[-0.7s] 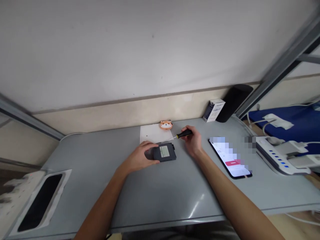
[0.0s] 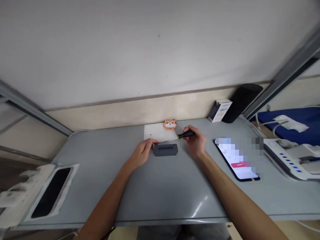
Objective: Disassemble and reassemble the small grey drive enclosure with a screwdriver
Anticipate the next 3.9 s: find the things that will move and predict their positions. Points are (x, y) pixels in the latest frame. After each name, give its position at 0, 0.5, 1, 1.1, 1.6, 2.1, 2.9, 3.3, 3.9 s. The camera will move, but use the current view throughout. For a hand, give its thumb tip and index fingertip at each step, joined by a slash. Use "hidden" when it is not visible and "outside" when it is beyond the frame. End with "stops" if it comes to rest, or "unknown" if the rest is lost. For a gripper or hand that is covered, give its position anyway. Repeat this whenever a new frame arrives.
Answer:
black and yellow screwdriver: (181, 136) (177, 138) (178, 138) (179, 137) (169, 134) (167, 135) (183, 133) stops
tiny black screw: (151, 135) (151, 135) (151, 135) (151, 135) (151, 135) (151, 133) (163, 137) (165, 138) (166, 139)
left hand: (153, 140)/(157, 147) (152, 144)/(154, 147) (152, 147)/(157, 148) (151, 147)/(157, 149) (140, 139)/(146, 141) (151, 144)/(154, 142) (159, 149)/(158, 144) (160, 147)/(156, 142) (156, 142)/(155, 147)
right hand: (189, 126)/(187, 131) (184, 127)/(182, 134) (184, 128)/(183, 133) (186, 126)/(185, 132) (169, 133)/(169, 132) (170, 133)/(167, 134) (191, 122)/(189, 129) stops

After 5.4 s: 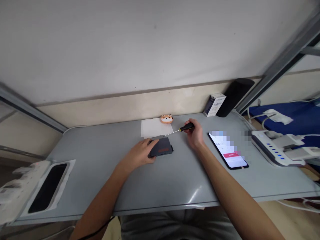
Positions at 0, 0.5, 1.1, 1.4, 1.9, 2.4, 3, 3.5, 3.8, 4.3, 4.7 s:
black and yellow screwdriver: (182, 129) (184, 128) (186, 127) (188, 126) (191, 125) (191, 130) (187, 130) stops
tiny black screw: (164, 135) (166, 134) (167, 134) (170, 132) (172, 131) (176, 141) hidden hidden hidden hidden hidden
left hand: (152, 156)/(159, 141) (156, 156)/(159, 142) (158, 158)/(161, 144) (159, 158)/(162, 143) (155, 155)/(165, 144) (155, 151)/(162, 145) (161, 148)/(164, 142) (166, 148)/(171, 142) stops
right hand: (188, 117)/(188, 122) (191, 116)/(191, 121) (192, 116)/(193, 121) (195, 116)/(194, 121) (198, 114)/(199, 120) (197, 114)/(199, 122) (193, 117)/(194, 122) stops

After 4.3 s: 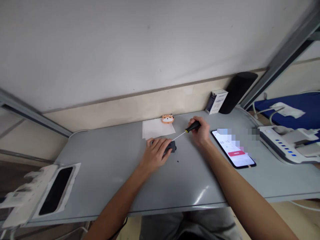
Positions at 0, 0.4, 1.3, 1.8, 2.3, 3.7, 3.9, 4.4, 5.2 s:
black and yellow screwdriver: (187, 130) (189, 130) (201, 153) (200, 154) (200, 154) (197, 142) (198, 142) (197, 141) (175, 127)
tiny black screw: (178, 161) (178, 161) (178, 161) (178, 161) (179, 161) (176, 139) hidden hidden hidden
left hand: (169, 148)/(172, 141) (169, 148)/(173, 142) (158, 150)/(159, 140) (157, 143)/(158, 141) (162, 158)/(162, 138) (161, 145)/(165, 137) (165, 147)/(171, 138) (165, 146)/(173, 140) (158, 147)/(158, 141)
right hand: (193, 115)/(195, 121) (195, 116)/(196, 121) (207, 141)/(204, 150) (205, 141)/(203, 151) (207, 142)/(204, 151) (213, 133)/(200, 140) (214, 132)/(201, 140) (210, 133)/(199, 140) (184, 114)/(182, 119)

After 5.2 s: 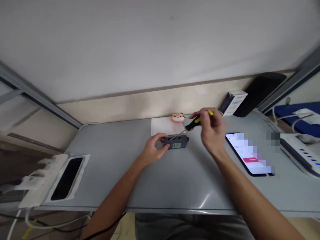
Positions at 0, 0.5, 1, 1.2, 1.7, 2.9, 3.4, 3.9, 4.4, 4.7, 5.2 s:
black and yellow screwdriver: (191, 125) (190, 128) (189, 129) (190, 128) (191, 127) (203, 126) (197, 125) (202, 124) (206, 125) (210, 137) (203, 141)
left hand: (168, 145)/(168, 139) (167, 144)/(169, 137) (168, 144)/(171, 139) (168, 144)/(170, 139) (168, 142)/(170, 138) (170, 133)/(173, 133) (171, 132)/(172, 133) (156, 131)/(157, 131) (173, 147)/(173, 140) (172, 142)/(173, 140) (174, 157)/(180, 138)
right hand: (205, 112)/(199, 117) (200, 117)/(196, 121) (201, 117)/(196, 121) (201, 117)/(196, 121) (203, 116)/(196, 120) (220, 109)/(210, 117) (214, 110)/(205, 117) (215, 110)/(208, 117) (219, 108)/(212, 117) (224, 115)/(214, 125) (199, 131)/(201, 137)

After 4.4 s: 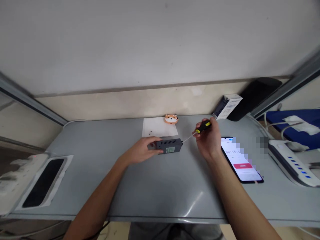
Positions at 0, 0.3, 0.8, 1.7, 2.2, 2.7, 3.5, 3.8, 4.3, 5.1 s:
black and yellow screwdriver: (198, 130) (201, 144) (194, 148) (193, 151) (175, 155) (177, 156) (178, 156) (178, 155) (178, 157) (179, 158)
left hand: (163, 152)/(164, 143) (163, 146)/(165, 143) (164, 162)/(171, 142) (163, 161)/(171, 143) (165, 162)/(171, 146) (162, 163)/(168, 148) (162, 159)/(169, 148) stops
right hand: (212, 113)/(205, 122) (217, 123)/(206, 132) (191, 137)/(192, 144) (194, 141)/(194, 147) (176, 149)/(175, 152) (183, 149)/(178, 153) (184, 149)/(179, 151) (183, 149)/(179, 152) (184, 151)/(179, 153) (185, 151)/(179, 153)

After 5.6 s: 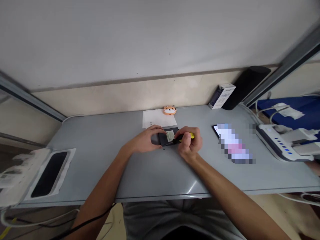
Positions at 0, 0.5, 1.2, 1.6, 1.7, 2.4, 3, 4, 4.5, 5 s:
black and yellow screwdriver: (178, 140) (178, 140) (175, 141) (177, 140) (178, 140) (178, 140) (175, 140) (184, 127) (198, 124) (196, 124)
tiny black screw: (164, 149) (164, 149) (164, 149) (164, 149) (164, 149) (164, 149) (164, 149) (149, 123) hidden hidden
left hand: (162, 147)/(168, 136) (163, 147)/(168, 136) (162, 146)/(168, 135) (162, 147)/(167, 135) (162, 147)/(167, 135) (161, 147)/(168, 135) (162, 148)/(167, 134) (149, 121)/(148, 123) (156, 144)/(157, 128) (163, 137)/(164, 131)
right hand: (186, 133)/(179, 136) (185, 134)/(179, 137) (183, 133)/(178, 137) (184, 133)/(179, 136) (185, 133)/(179, 137) (187, 131)/(180, 136) (177, 130)/(174, 136) (198, 114)/(190, 121) (203, 112)/(199, 118) (205, 108)/(199, 116)

